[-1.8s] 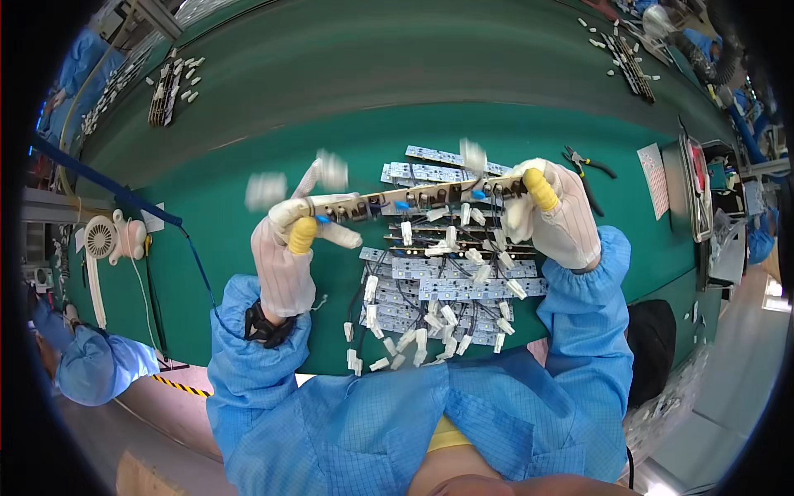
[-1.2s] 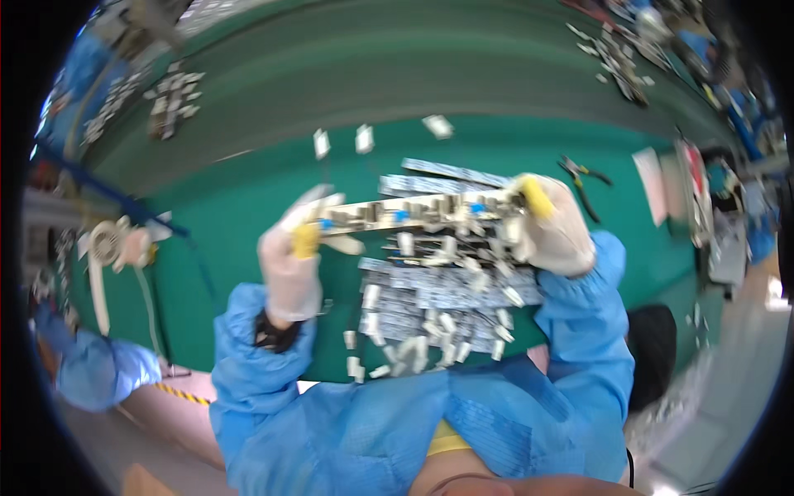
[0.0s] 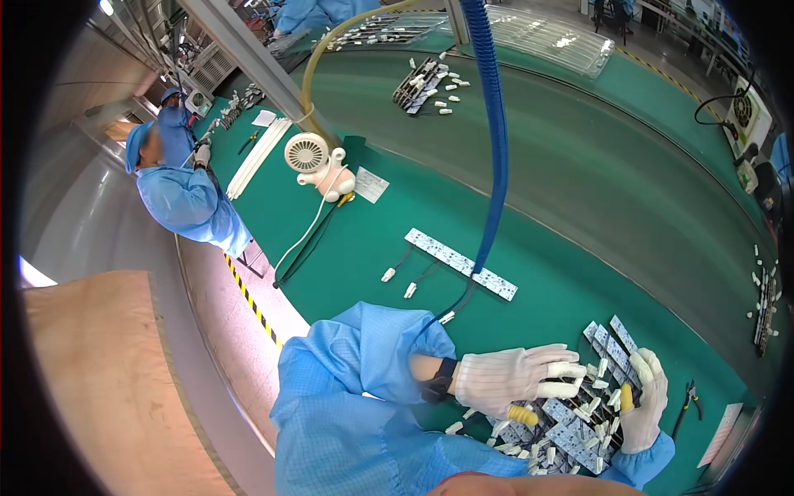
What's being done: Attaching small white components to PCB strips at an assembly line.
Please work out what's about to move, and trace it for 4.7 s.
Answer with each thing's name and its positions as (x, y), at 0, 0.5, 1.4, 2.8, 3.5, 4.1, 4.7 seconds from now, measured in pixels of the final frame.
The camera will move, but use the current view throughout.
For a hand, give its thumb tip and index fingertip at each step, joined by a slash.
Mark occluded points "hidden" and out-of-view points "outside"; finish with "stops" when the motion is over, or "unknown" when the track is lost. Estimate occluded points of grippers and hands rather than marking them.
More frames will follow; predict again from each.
left hand: (534, 425)/(576, 390) (536, 427)/(577, 393) (538, 425)/(574, 394) (537, 420)/(575, 388) (539, 421)/(575, 390) (547, 417)/(578, 390) (557, 315)/(575, 297)
right hand: (625, 392)/(635, 360) (627, 394)/(633, 365) (625, 390)/(633, 367) (621, 392)/(629, 367) (622, 392)/(630, 367) (627, 391)/(632, 369) (618, 364)/(632, 340)

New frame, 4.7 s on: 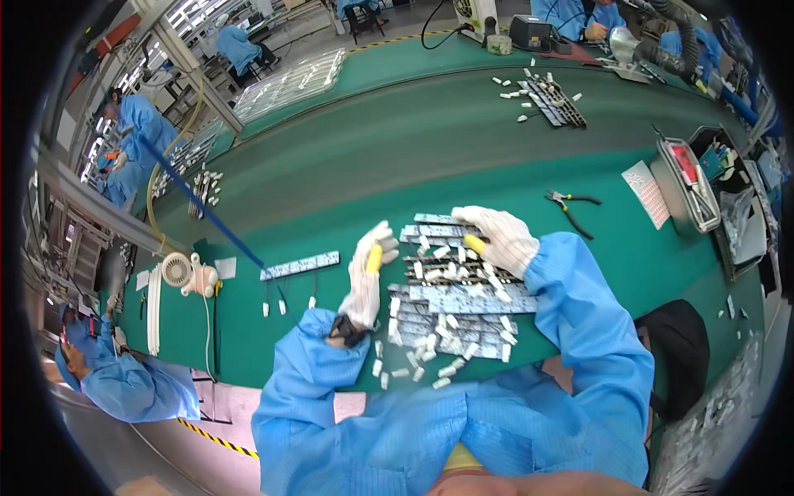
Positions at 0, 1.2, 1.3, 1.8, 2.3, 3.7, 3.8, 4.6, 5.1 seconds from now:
long PCB strip with wired connectors: (481, 304) (482, 308) (480, 307) (478, 287) (468, 288) (467, 275) (466, 275) (475, 289) (475, 289)
left hand: (373, 245)/(384, 227) (416, 306)/(431, 289) (409, 300)/(422, 291) (413, 288)/(420, 283) (407, 286)/(404, 280) (433, 287)/(400, 254) (433, 286)/(399, 255) (379, 296)/(391, 256) (399, 271)/(398, 245)
right hand: (466, 239)/(457, 215) (513, 326)/(492, 289) (516, 332)/(499, 293) (539, 286)/(534, 269) (533, 293)/(527, 284) (525, 275)/(522, 266) (525, 275)/(522, 267) (544, 292)/(517, 262) (561, 181)/(569, 134)

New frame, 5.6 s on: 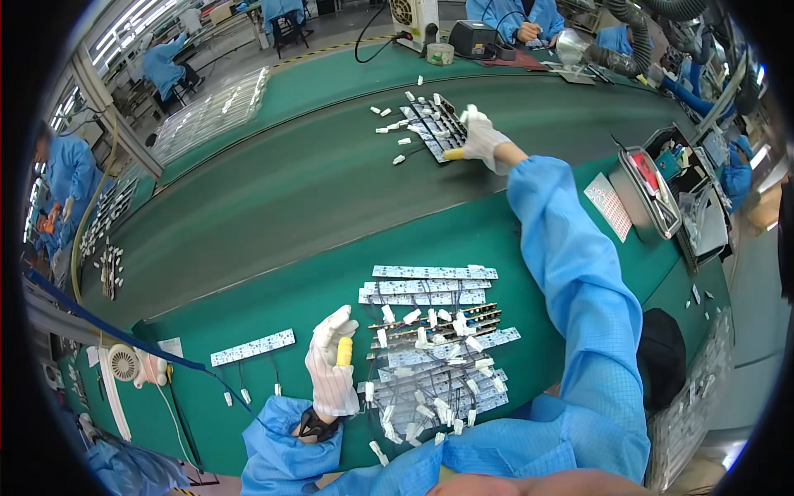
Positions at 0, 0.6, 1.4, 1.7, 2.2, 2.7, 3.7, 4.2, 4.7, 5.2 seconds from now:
bundle of PCB strips with white connectors: (437, 128) (428, 128) (415, 191) (432, 266) (443, 260) (428, 267) (421, 286) stops
short white PCB piece: hidden hidden hidden (400, 224) (400, 227) (389, 246) (380, 246) (380, 246) (380, 246) (396, 237)
PCB piece with two white connectors: hidden hidden hidden hidden (473, 232) (463, 233) (443, 234) stops
left hand: (345, 347)/(342, 316) (359, 346)/(354, 322) (354, 344)/(352, 312) (361, 323)/(359, 289) (371, 316)/(374, 296) (350, 330)/(367, 315) unknown
right hand: (444, 154)/(467, 110) (409, 141)/(416, 109) (433, 202)/(399, 179) (454, 272)/(411, 258) (436, 272)/(409, 265) (447, 285)/(411, 244) (502, 311)/(486, 220) (501, 308)/(486, 220) (447, 226)/(432, 189) (421, 232)/(409, 218)

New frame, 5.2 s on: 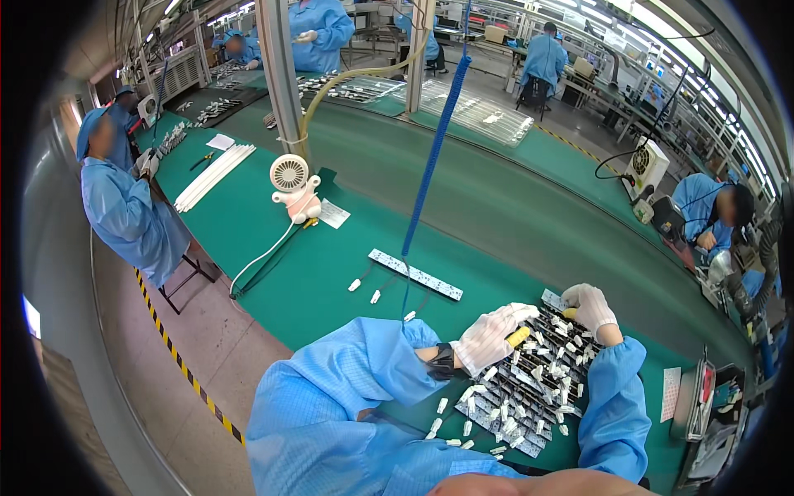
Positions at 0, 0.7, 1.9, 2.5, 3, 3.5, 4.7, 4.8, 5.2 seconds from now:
short white PCB piece: (553, 300) (609, 276) (574, 315) (561, 317) (524, 321) (527, 325) (550, 334) stops
left hand: (520, 334)/(534, 312) (496, 326)/(514, 307) (491, 324)/(504, 310) (470, 328)/(490, 313) (493, 317)/(501, 310) (489, 318)/(497, 315) (495, 326)/(512, 313) stops
right hand: (566, 311)/(567, 296) (610, 287)/(620, 274) (586, 317)/(590, 302) (581, 317)/(585, 302) (580, 320)/(586, 304) (577, 325)/(584, 309) (560, 338)/(564, 325) stops

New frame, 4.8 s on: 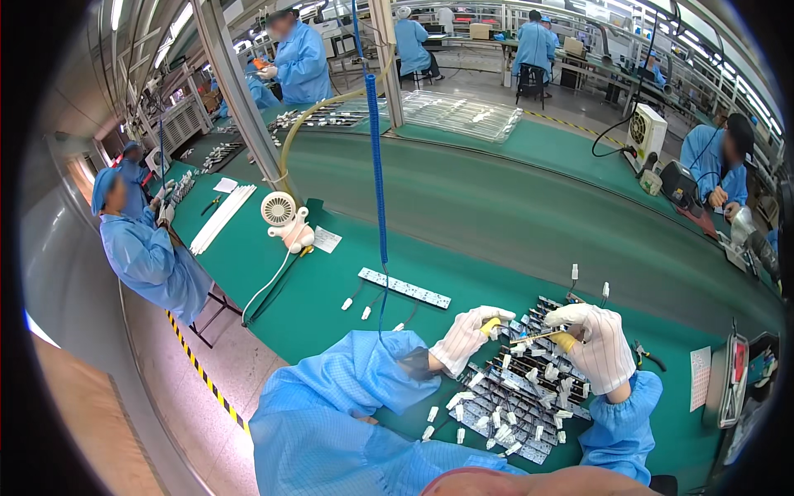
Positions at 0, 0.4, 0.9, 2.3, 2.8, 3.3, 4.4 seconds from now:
short white PCB piece: (537, 335) (537, 337) (534, 339) (520, 332) (518, 325) (514, 328) (521, 324)
left hand: (486, 330)/(508, 314) (487, 331)/(508, 315) (496, 330)/(508, 314) (501, 334)/(511, 319) (494, 327)/(506, 319) (496, 330)/(507, 324) (502, 329)/(513, 320)
right hand: (550, 339)/(552, 324) (549, 341)/(551, 326) (549, 341)/(551, 327) (545, 349)/(554, 305) (630, 355)/(645, 331) (615, 307)/(611, 286) (629, 338)/(657, 305)

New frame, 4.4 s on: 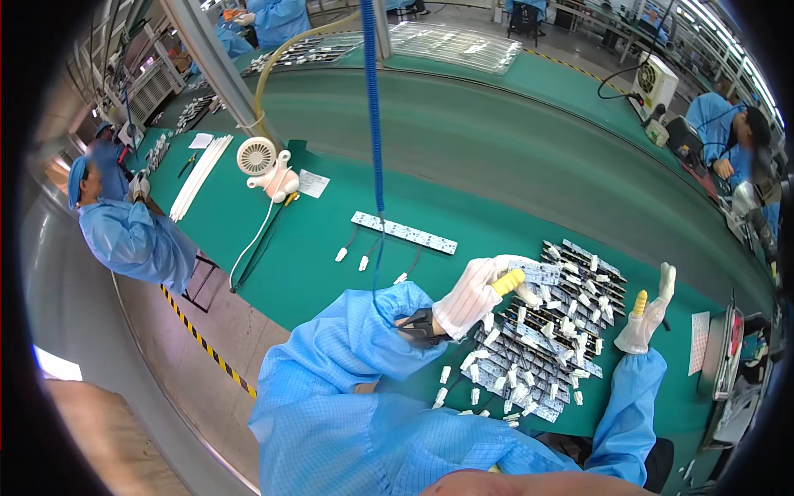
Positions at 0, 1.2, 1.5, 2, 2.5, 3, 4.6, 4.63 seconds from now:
short white PCB piece: (537, 273) (551, 320) (548, 321) (547, 322) (541, 323) (542, 326) hidden hidden
left hand: (517, 279)/(527, 268) (532, 337)/(540, 298) (530, 335)/(538, 297) (531, 334)/(538, 294) (524, 331)/(538, 297) (530, 318)/(531, 306) (423, 205)/(423, 186) (436, 209)/(437, 189)
right hand: (643, 297)/(670, 265) (567, 334)/(570, 301) (563, 341)/(566, 308) (558, 341)/(566, 303) (557, 341)/(563, 303) (566, 333)/(557, 322) (586, 315)/(587, 287) (585, 315)/(587, 287)

